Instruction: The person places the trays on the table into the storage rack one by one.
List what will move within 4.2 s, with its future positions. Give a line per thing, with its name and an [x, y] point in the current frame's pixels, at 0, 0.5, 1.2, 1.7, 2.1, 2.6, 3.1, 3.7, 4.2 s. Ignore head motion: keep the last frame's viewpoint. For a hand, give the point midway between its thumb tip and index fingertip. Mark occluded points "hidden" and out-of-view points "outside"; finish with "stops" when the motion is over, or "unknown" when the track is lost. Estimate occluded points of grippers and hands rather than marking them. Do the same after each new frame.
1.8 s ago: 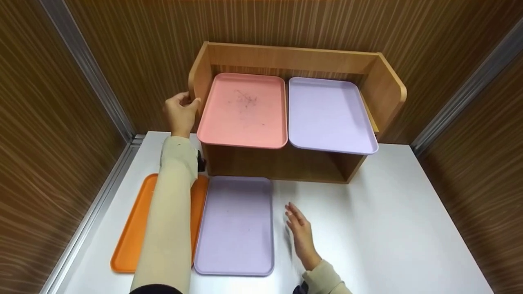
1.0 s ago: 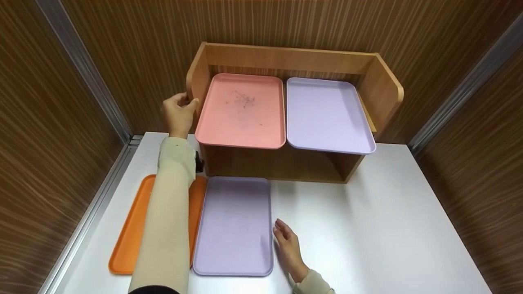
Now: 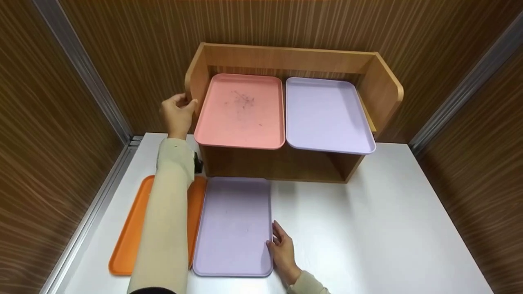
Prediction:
lavender plastic tray: [235, 225] [236, 225] [240, 222] [244, 222] [250, 222] [260, 220] [279, 210] [301, 193] [314, 176]
right hand: [276, 230] [278, 231] [281, 223] [284, 221] [290, 220] [302, 219] [321, 212] [342, 198] [352, 183]

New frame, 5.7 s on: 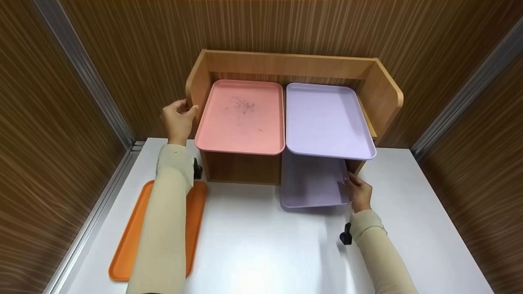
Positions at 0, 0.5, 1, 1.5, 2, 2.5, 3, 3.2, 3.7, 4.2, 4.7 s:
left hand: [200, 102] [200, 102] [200, 102] [200, 102] [199, 104] [190, 132] [172, 168] [168, 185] [147, 211] [134, 226] [129, 233]
right hand: [350, 173] [352, 182] [356, 184] [354, 185] [360, 185] [364, 179] [377, 157] [384, 146] [397, 124] [397, 102] [395, 101]

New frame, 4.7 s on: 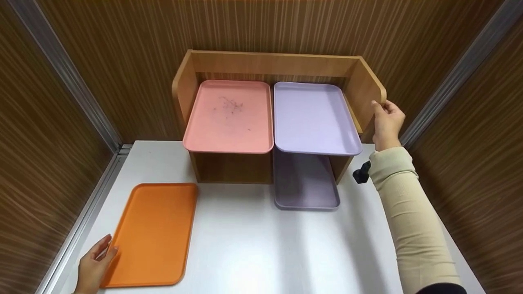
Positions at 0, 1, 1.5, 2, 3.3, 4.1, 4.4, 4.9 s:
orange plastic tray: [154, 233] [154, 232] [153, 230] [157, 228] [185, 230] [220, 218] [229, 206] [234, 185]
left hand: [119, 238] [116, 243] [115, 239] [121, 236] [148, 227] [186, 210] [194, 202] [204, 188]

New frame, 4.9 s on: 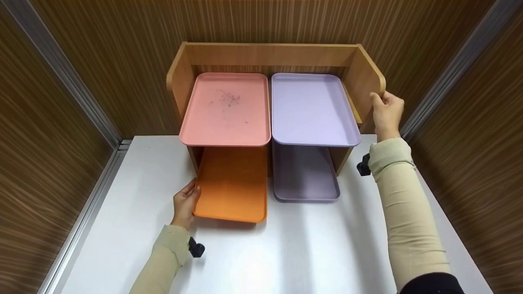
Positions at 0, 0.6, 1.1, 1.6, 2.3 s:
orange plastic tray: [232, 179] [238, 167] stops
left hand: [203, 182] [212, 168] [215, 163] [211, 167] [208, 169]

